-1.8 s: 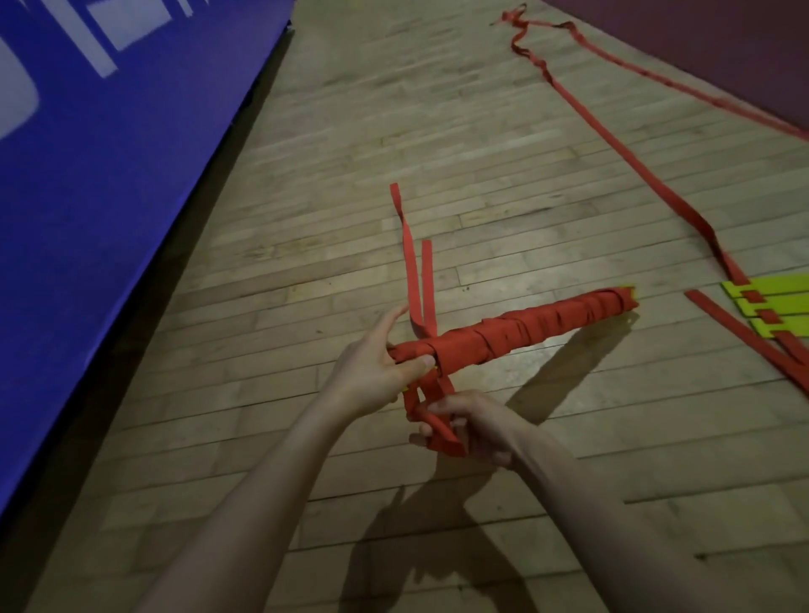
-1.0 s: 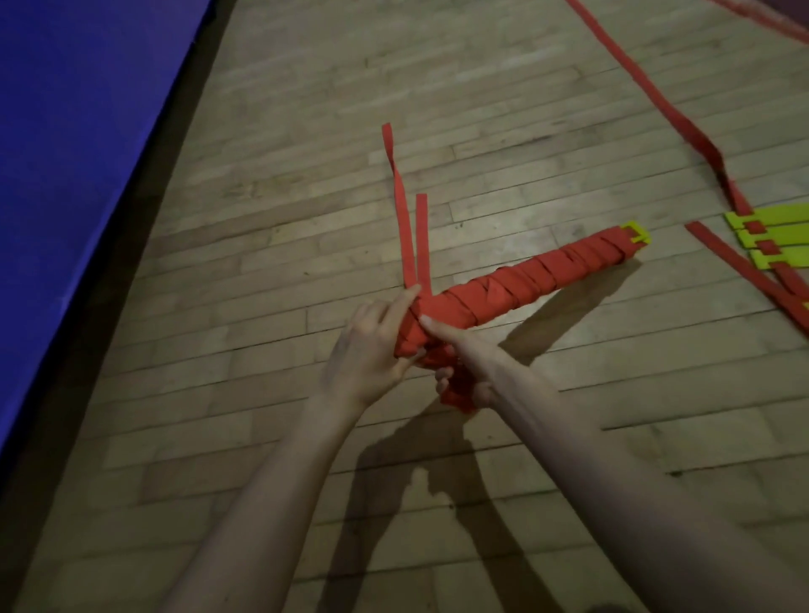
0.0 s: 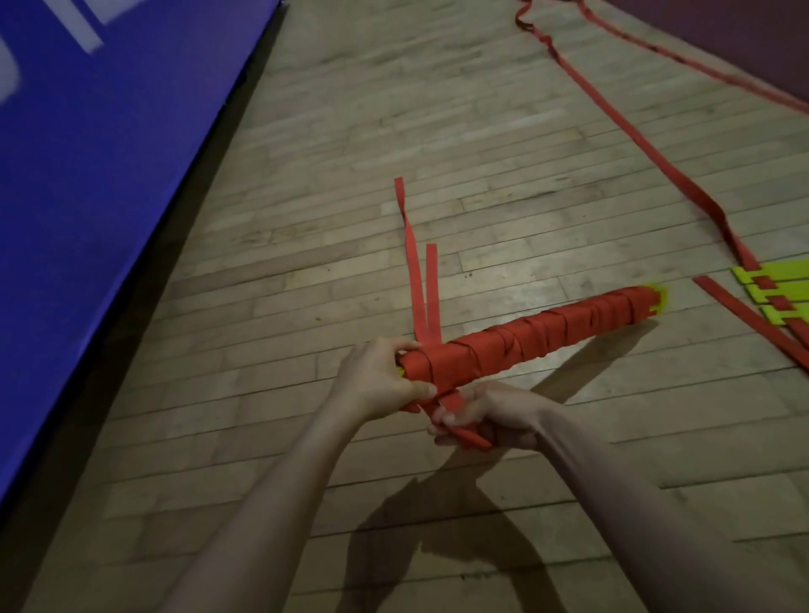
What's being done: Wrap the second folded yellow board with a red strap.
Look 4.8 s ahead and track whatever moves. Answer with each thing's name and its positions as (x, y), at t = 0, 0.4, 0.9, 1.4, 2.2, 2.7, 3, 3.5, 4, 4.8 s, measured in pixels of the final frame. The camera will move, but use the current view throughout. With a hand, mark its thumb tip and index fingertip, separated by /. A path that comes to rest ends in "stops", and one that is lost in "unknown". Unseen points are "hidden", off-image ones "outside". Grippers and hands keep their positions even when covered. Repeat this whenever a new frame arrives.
folded yellow board bundle with red strap: (531, 335) (538, 338) (546, 359) (549, 349) (566, 363) (563, 358) (571, 355) (559, 345) (564, 361) (575, 365)
left hand: (439, 392)/(426, 351) (435, 389)/(434, 333) (447, 372)/(431, 384) (455, 388)/(441, 376) (444, 423)/(447, 367) (464, 371)/(446, 378) (472, 385)/(454, 337) (440, 369)/(436, 319) (424, 401)/(438, 363) (448, 385)/(438, 337)
right hand: (442, 427)/(432, 419) (450, 425)/(426, 409) (446, 386)/(442, 411) (464, 427)/(449, 421) (464, 369)/(456, 411) (478, 401)/(460, 420) (457, 430)/(452, 403) (472, 437)/(450, 401) (453, 370)/(449, 395) (471, 423)/(451, 418)

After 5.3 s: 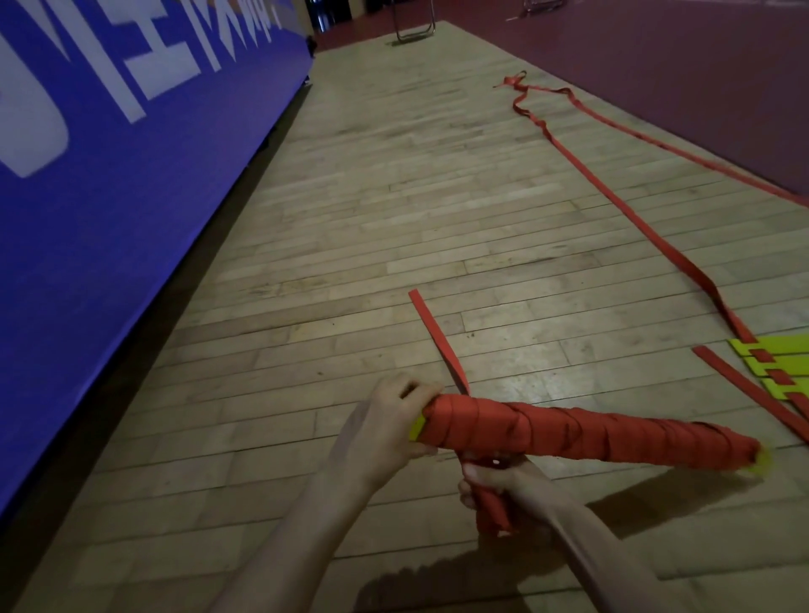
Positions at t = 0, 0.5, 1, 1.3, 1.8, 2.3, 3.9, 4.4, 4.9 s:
folded yellow board bundle with red strap: (582, 435) (578, 457) (562, 434) (560, 436) (569, 465) (569, 432) (529, 446) (527, 451) (527, 418)
left hand: (438, 441)/(446, 378) (403, 450)/(418, 420) (431, 424)/(407, 376) (413, 402)/(418, 402) (408, 482)/(410, 414) (429, 391)/(421, 380) (374, 459)/(369, 405) (369, 471)/(362, 424) (370, 411)/(363, 373)
right hand: (456, 482)/(458, 474) (475, 446)/(457, 485) (473, 414)/(453, 439) (477, 429)/(448, 460) (494, 423)/(459, 466) (516, 421)/(473, 449) (486, 458)/(440, 476) (471, 457)/(437, 482) (475, 401)/(452, 424)

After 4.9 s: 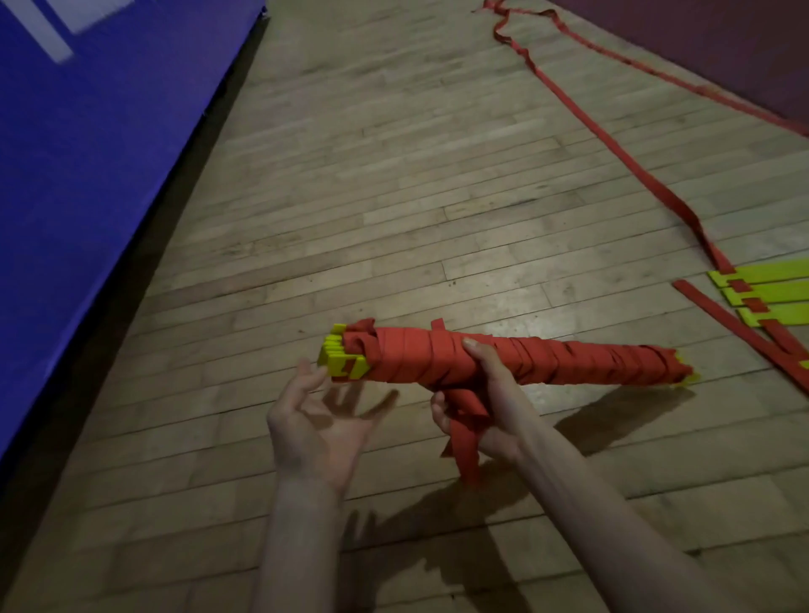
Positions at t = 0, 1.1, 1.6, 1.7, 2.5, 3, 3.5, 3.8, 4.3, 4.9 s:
folded yellow board bundle with red strap: (506, 359) (506, 386) (509, 394) (517, 397) (513, 403) (488, 386) (461, 361) (469, 362) (482, 376) (495, 388)
left hand: (340, 360)/(335, 324) (369, 372)/(368, 311) (357, 392)/(351, 339) (353, 398)/(349, 343) unknown
right hand: (452, 345)/(432, 370) (453, 434)/(431, 443) (430, 448)/(424, 436) (435, 433)/(427, 429) (462, 393)/(421, 409) (415, 393)/(409, 422) (440, 420)/(421, 400) (453, 390)/(421, 403) (456, 361)/(432, 387) (459, 382)/(446, 396)

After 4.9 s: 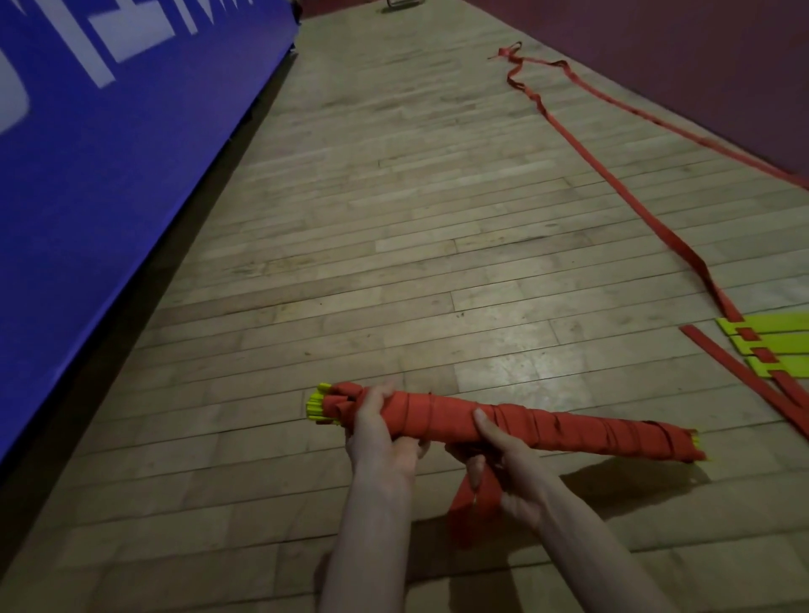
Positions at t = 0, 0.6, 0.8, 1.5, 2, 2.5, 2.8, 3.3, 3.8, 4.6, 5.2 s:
folded yellow board bundle with red strap: (503, 426) (494, 421) (498, 420) (511, 408) (505, 400) (518, 412) (506, 401) (495, 391) (451, 385) (438, 396) (440, 389)
left hand: (397, 384)/(380, 389) (391, 388)/(381, 363) (394, 381)/(384, 357) (411, 418)/(398, 390) (420, 381)/(402, 368) (436, 386)/(432, 403) (453, 401)/(411, 363) (450, 387)/(411, 380) (371, 399)/(350, 330) (364, 394)/(351, 362) (367, 405)/(334, 387)
right hand: (467, 417)/(453, 430) (473, 420)/(443, 435) (479, 423)/(447, 432) (485, 383)/(483, 408) (503, 375)/(477, 403) (498, 409)/(484, 413) (485, 374)/(477, 395) (480, 370)/(456, 391) (457, 369)/(425, 413) (423, 422)/(409, 433) (431, 369)/(430, 404)

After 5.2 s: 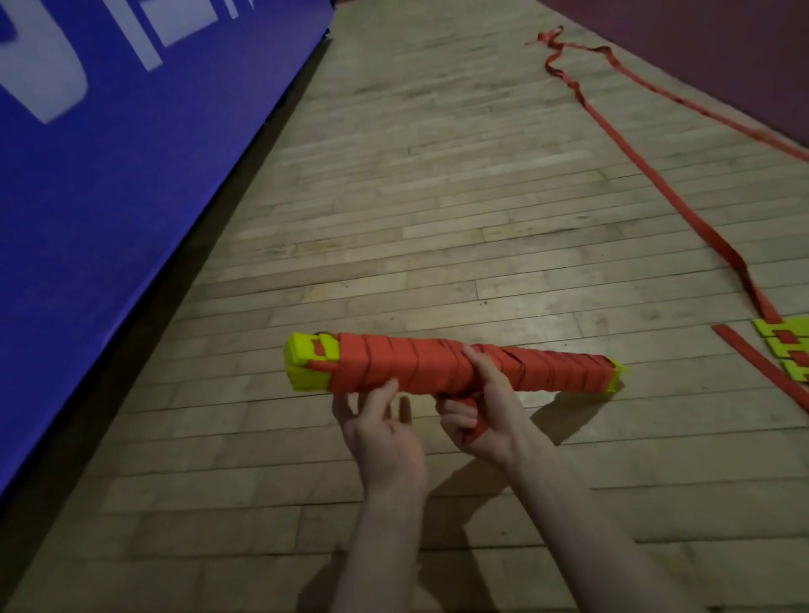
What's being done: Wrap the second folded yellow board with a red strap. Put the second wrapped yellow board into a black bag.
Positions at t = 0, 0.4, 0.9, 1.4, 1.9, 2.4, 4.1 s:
folded yellow board bundle with red strap: (461, 368) (437, 364) (426, 359) (346, 393) (279, 495) (278, 496) (291, 395)
long black fabric bag: hidden hidden hidden outside outside outside (162, 576)
left hand: (391, 378)/(360, 359) (400, 372)/(355, 323) unknown
right hand: (454, 348)/(451, 381) (445, 360)/(428, 387) (414, 330)/(390, 350) (291, 433)/(292, 431) (218, 579)/(242, 543) (225, 577)/(239, 543) (240, 456)/(225, 455)

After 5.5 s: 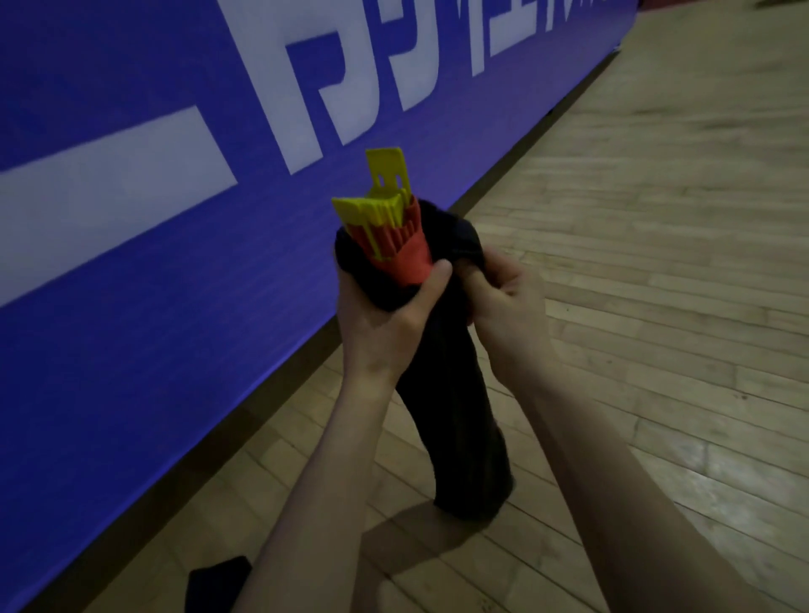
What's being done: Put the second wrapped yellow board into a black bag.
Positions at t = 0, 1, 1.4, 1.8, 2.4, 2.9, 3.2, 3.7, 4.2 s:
folded yellow board bundle with red strap: (394, 240) (461, 222) (478, 203) hidden hidden hidden hidden hidden hidden
long black fabric bag: (442, 373) (495, 368) (499, 358) (491, 356) outside hidden hidden hidden hidden
left hand: (449, 266)/(383, 233) (445, 230)/(441, 264) (486, 230)/(473, 219) (436, 122)/(440, 98) outside unknown
right hand: (449, 259)/(437, 260) (519, 218)/(498, 222) (522, 215)/(497, 209) (429, 306)/(454, 227) outside unknown

